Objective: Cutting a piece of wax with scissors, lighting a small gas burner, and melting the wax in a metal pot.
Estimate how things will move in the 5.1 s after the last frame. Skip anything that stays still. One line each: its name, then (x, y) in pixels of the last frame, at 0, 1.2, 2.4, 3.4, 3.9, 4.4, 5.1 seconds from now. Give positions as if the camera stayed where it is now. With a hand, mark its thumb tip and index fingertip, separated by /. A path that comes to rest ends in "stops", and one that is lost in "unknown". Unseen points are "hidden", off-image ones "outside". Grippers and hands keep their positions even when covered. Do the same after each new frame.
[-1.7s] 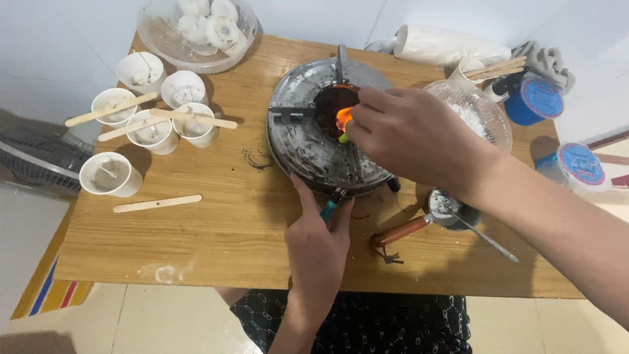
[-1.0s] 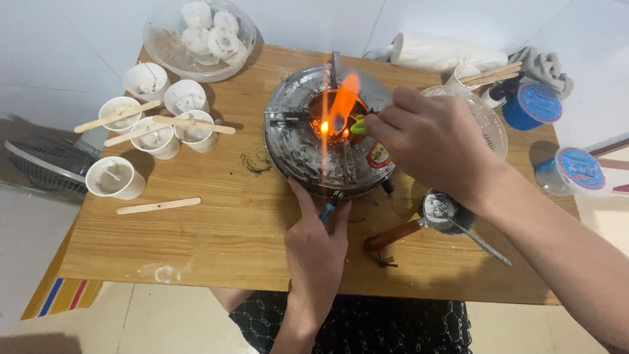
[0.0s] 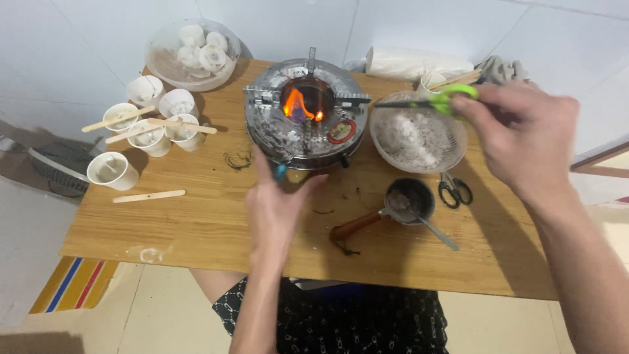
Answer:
green-handled scissors: (432, 101) (490, 166) (479, 167) stops
teal lighter: (280, 172) (284, 167) (286, 152) (440, 169) (477, 234) (442, 220) (443, 210)
round metal burner: (307, 112) (307, 112) (296, 106) (296, 100) stops
small metal pot with wooden handle: (407, 203) (407, 203) (407, 203) (407, 203) (394, 198) (298, 66) (299, 83)
metal spoon: (427, 223) (427, 223) (427, 223) (427, 223) (420, 217) (329, 66) (327, 70)
left hand: (325, 176)/(251, 147) (309, 150)/(298, 160) (284, 145)/(281, 147) (411, 160)/(401, 123) (358, 219)/(347, 210) (290, 105)/(272, 104) (322, 123)/(291, 104)
right hand: (451, 99)/(453, 94) (492, 184)/(498, 181) (330, 165)/(356, 100) (437, 176)/(436, 163) (482, 241)/(485, 234) (445, 226)/(455, 221) (446, 221)/(452, 207)

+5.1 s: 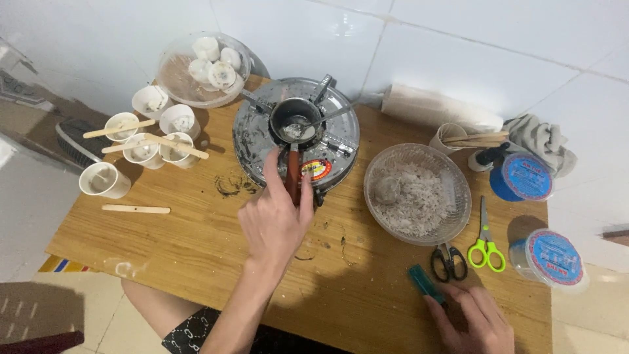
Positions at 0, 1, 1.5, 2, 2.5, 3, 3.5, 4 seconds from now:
teal lighter: (428, 285) (399, 279) stops
white paper cup with wick: (103, 181) (103, 181) (103, 178) (102, 191) (219, 235) (249, 247) (251, 248) (245, 247)
wooden craft stick with hole: (136, 208) (136, 208) (151, 225) (175, 237) (238, 239) (244, 228) (240, 240) (240, 240)
left hand: (308, 175)/(278, 153) (59, 209)/(59, 207) (118, 191)/(54, 157) (119, 196)/(55, 174) (229, 245)/(167, 209) (251, 256)/(193, 220) (254, 257)/(198, 221) (249, 256)/(165, 222)
right hand: (428, 296)/(438, 284) (168, 242)/(172, 238) (166, 244)/(182, 233) (197, 252)/(210, 251) (268, 244)/(276, 245) (278, 245)/(283, 240) (275, 252)/(283, 244) (272, 250)/(282, 242)

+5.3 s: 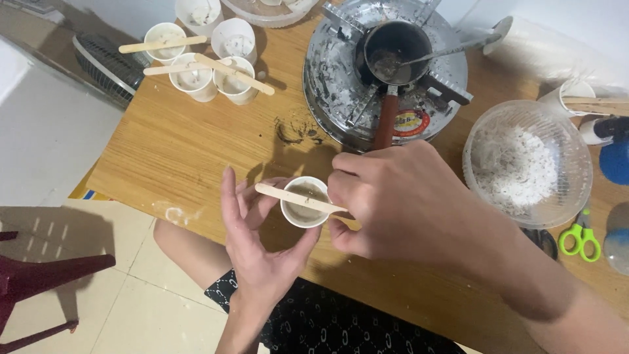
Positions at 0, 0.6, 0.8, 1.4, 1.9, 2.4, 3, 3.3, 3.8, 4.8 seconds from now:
white paper cup with wick: (306, 202) (272, 173) (273, 169) (274, 168) (232, 154) (162, 125) (161, 103) (161, 104) (163, 105) (163, 110)
wooden craft stick with hole: (307, 201) (271, 168) (269, 165) (270, 164) (238, 148) (167, 121) (163, 99) (160, 101) (160, 101) (157, 105)
left hand: (320, 217)/(228, 171) (296, 192)/(190, 153) (285, 194)/(187, 150) (282, 196)/(186, 149) (252, 161)/(149, 145) (189, 125)/(75, 122) (174, 112)/(76, 89) (181, 120)/(80, 92) (183, 119)/(80, 94) (175, 164)/(58, 147)
right hand: (337, 218)/(363, 203) (278, 206)/(283, 164) (275, 200)/(277, 159) (279, 197)/(271, 160) (264, 218)/(264, 164) (286, 248)/(281, 185) (195, 167)/(167, 110) (190, 162)/(171, 97) (187, 164)/(162, 97) unknown

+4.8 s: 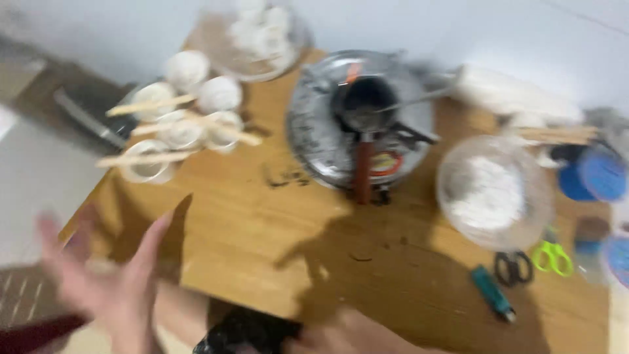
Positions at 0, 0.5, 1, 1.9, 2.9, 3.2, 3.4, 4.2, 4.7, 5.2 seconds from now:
metal spoon: (410, 100) (410, 100) (410, 100) (410, 100) (401, 108) (398, 103) (396, 101) (408, 108) (415, 111) (410, 111)
clear plastic bowl of wax shavings: (494, 194) (494, 194) (492, 195) (435, 283) (363, 275) (342, 272) (358, 283) (489, 245) (514, 225) (514, 225)
left hand: (163, 218)/(47, 215) (379, 262)/(373, 244) (482, 220)/(454, 196) (383, 305)/(385, 278) unknown

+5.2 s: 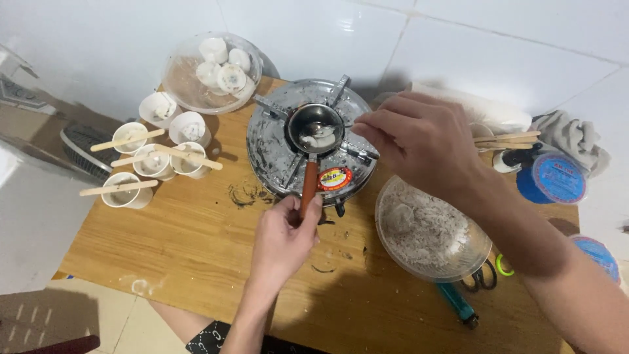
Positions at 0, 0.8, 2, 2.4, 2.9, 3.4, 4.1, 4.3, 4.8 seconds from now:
metal spoon: (339, 126) (331, 144) (331, 144) (334, 137) (325, 114) (334, 123) (331, 131) (327, 132) (325, 135)
left hand: (320, 200)/(315, 224) (313, 193)/(321, 213) (308, 196)/(317, 214) (304, 193)/(312, 212) (265, 152)/(258, 185) (257, 157)/(254, 187) (254, 157)/(242, 185) (256, 161)/(243, 187) (260, 162)/(246, 188)
right hand: (352, 127)/(364, 129) (338, 152)/(350, 157) (341, 151)/(351, 151) (347, 138)/(362, 141) (336, 105)/(349, 114) (354, 110)/(364, 120) (349, 125)/(355, 130) (347, 126)/(350, 131) (350, 132)/(354, 141)

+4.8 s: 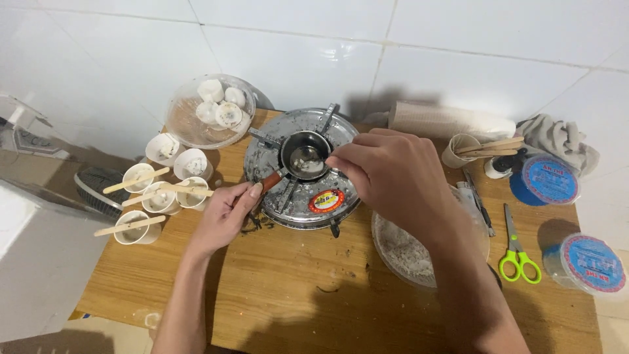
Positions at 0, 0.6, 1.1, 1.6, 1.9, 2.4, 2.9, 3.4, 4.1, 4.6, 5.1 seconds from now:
metal spoon: (316, 160) (318, 165) (318, 150) (317, 147) (319, 153) (316, 155) (315, 153) (314, 158) (305, 162) (323, 152) (312, 157)
right hand: (335, 158)/(341, 165) (335, 162)/(340, 166) (335, 155)/(340, 157) (335, 153)/(339, 155) (335, 156)/(341, 161) (336, 158)/(342, 167) (329, 157)/(338, 164) (331, 162)/(332, 164) (320, 169)/(319, 163) (337, 154)/(347, 157) (329, 160)/(331, 162)

